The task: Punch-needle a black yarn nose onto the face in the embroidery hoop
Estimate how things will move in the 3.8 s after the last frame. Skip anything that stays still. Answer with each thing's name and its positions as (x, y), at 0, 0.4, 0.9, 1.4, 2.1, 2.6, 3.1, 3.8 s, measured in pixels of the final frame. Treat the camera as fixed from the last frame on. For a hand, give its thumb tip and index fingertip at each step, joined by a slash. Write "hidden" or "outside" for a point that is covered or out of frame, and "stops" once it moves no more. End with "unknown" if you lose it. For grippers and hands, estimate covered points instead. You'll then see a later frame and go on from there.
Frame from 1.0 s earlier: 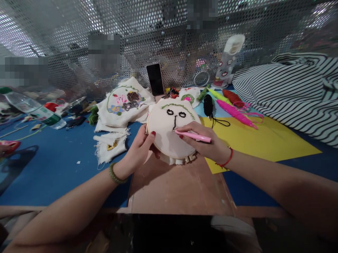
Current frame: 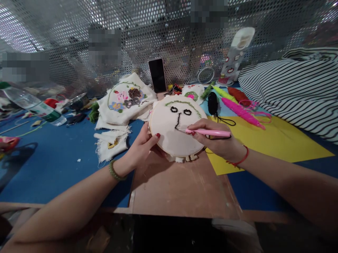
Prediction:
light pink punch needle threaded with black yarn: (207, 132) (199, 135) (212, 130) (203, 134) (211, 128) (210, 129) (208, 129) (205, 121)
right hand: (191, 135)/(187, 133) (188, 138)/(181, 134) (194, 132)/(191, 132) (189, 137)/(182, 134) (194, 131)/(192, 130) (193, 132)/(190, 131) (191, 132)/(188, 129) (194, 122)/(193, 122)

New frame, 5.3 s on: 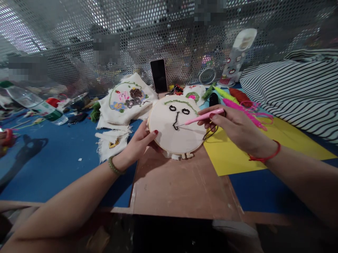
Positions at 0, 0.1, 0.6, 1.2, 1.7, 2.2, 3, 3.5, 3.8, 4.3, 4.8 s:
light pink punch needle threaded with black yarn: (203, 117) (207, 115) (205, 121) (204, 120) (203, 121) (200, 120) (200, 125) (199, 125) (199, 125) (198, 125) (197, 122)
right hand: (203, 116)/(199, 115) (202, 118)/(202, 115) (203, 117)/(201, 120) (202, 118)/(203, 119) (201, 120)/(201, 120) (203, 119)/(202, 120) (211, 124)/(201, 124) (209, 123)/(204, 124) (207, 123)/(207, 125) (206, 123)/(210, 127) (205, 120)/(208, 123)

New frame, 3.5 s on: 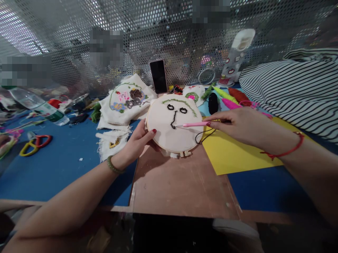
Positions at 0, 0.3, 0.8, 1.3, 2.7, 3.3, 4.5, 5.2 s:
right hand: (207, 122)/(203, 124) (205, 123)/(206, 125) (205, 123)/(209, 127) (203, 120)/(207, 123) (198, 118)/(192, 117) (195, 122)/(192, 123) (195, 120)/(191, 121) (198, 115)/(197, 118)

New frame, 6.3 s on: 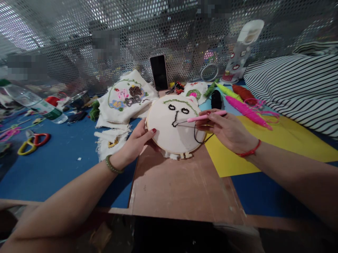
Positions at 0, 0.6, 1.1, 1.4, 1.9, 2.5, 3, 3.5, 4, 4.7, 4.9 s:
light pink punch needle threaded with black yarn: (205, 117) (207, 116) (206, 118) (206, 118) (205, 118) (201, 123) (202, 121) (206, 117) (207, 117) (199, 123) (202, 119)
right hand: (203, 112)/(202, 116) (204, 113)/(203, 115) (202, 116)/(202, 116) (202, 116)/(202, 116) (202, 116)/(201, 118) (195, 124)/(194, 125) (198, 117)/(196, 120) (203, 114)/(203, 116) (204, 112)/(203, 116) (194, 124)/(190, 124) (202, 115)/(198, 119)

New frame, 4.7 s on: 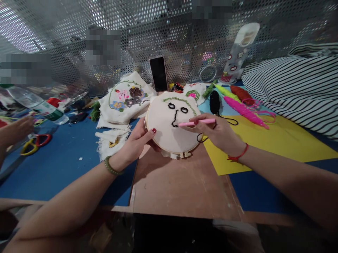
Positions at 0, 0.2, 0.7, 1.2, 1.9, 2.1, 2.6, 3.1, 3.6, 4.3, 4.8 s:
light pink punch needle threaded with black yarn: (198, 123) (201, 119) (205, 116) (204, 116) (203, 117) (195, 122) (207, 114) (197, 125) (200, 115) (204, 114) (206, 113)
right hand: (192, 123)/(189, 124) (200, 115)/(197, 119) (204, 111)/(202, 114) unknown

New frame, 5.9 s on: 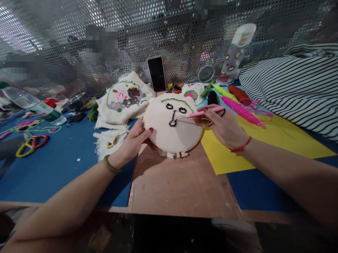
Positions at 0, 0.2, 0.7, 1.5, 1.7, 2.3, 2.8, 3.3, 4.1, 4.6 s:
right hand: (201, 109)/(200, 111) (202, 109)/(200, 111) (193, 118)/(190, 119) (195, 116)/(193, 117) (196, 117)/(193, 117) (198, 115)/(195, 116) (199, 114)/(197, 115) (200, 113)/(198, 115) (200, 113)/(197, 115) (203, 111)/(200, 114)

